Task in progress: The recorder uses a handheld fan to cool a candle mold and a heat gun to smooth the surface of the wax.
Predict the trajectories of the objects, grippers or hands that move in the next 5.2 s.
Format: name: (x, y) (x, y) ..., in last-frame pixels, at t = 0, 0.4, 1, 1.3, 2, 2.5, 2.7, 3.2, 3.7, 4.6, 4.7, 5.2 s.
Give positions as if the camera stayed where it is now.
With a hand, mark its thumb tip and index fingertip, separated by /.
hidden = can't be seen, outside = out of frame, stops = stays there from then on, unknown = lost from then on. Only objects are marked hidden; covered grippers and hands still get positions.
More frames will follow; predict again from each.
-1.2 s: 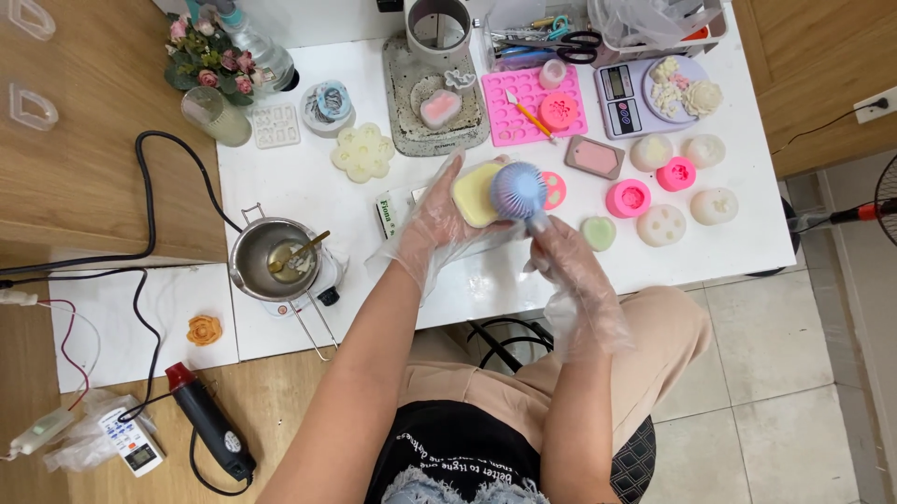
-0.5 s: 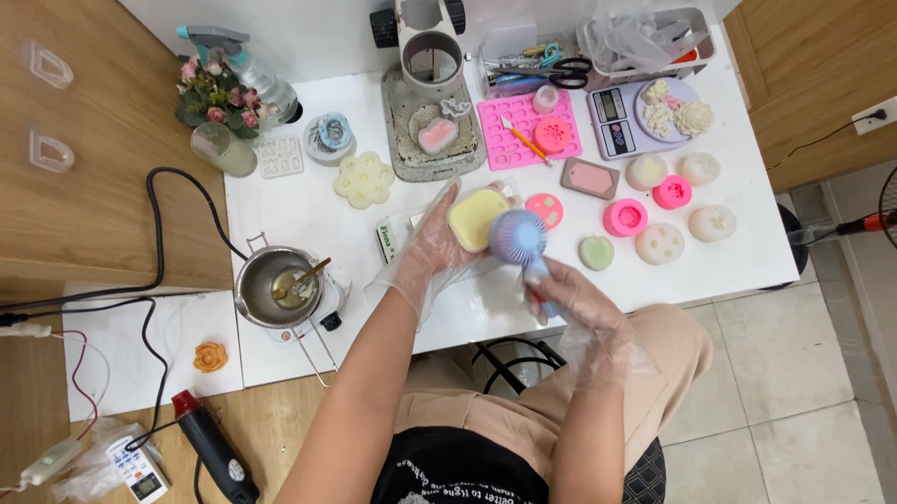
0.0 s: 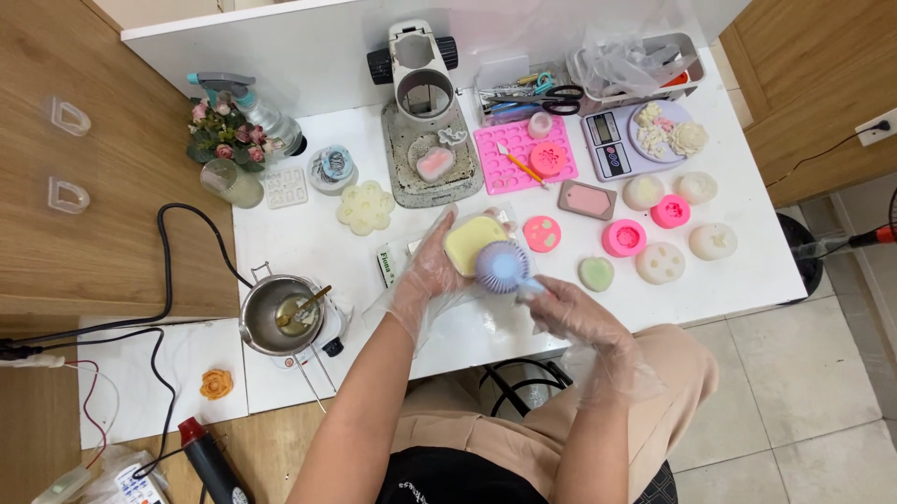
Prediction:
blue handheld fan: (503, 267) (567, 223) (477, 271) (518, 215) (480, 241) (501, 226) (477, 281) (500, 250) (487, 258) (506, 258) (531, 247) (495, 273)
left hand: (452, 206)/(498, 210) (450, 204)/(496, 208) (448, 204)/(495, 207) (446, 204)/(494, 208) (448, 205)/(497, 210) (447, 206)/(496, 213) (446, 205)/(493, 209) (450, 208)/(497, 212) (451, 212)/(500, 217) (460, 213)/(507, 217) (460, 214)/(505, 216) (466, 220)/(511, 221)
right hand: (530, 299)/(520, 301) (575, 250)/(557, 264) (510, 283)/(502, 297) (530, 245)/(521, 261) (515, 263)/(503, 270) (524, 257)/(508, 273) (507, 294)/(498, 308) (524, 283)/(501, 292) (509, 287)/(489, 300) (531, 286)/(511, 298) (536, 284)/(514, 295) (526, 296)/(507, 313)

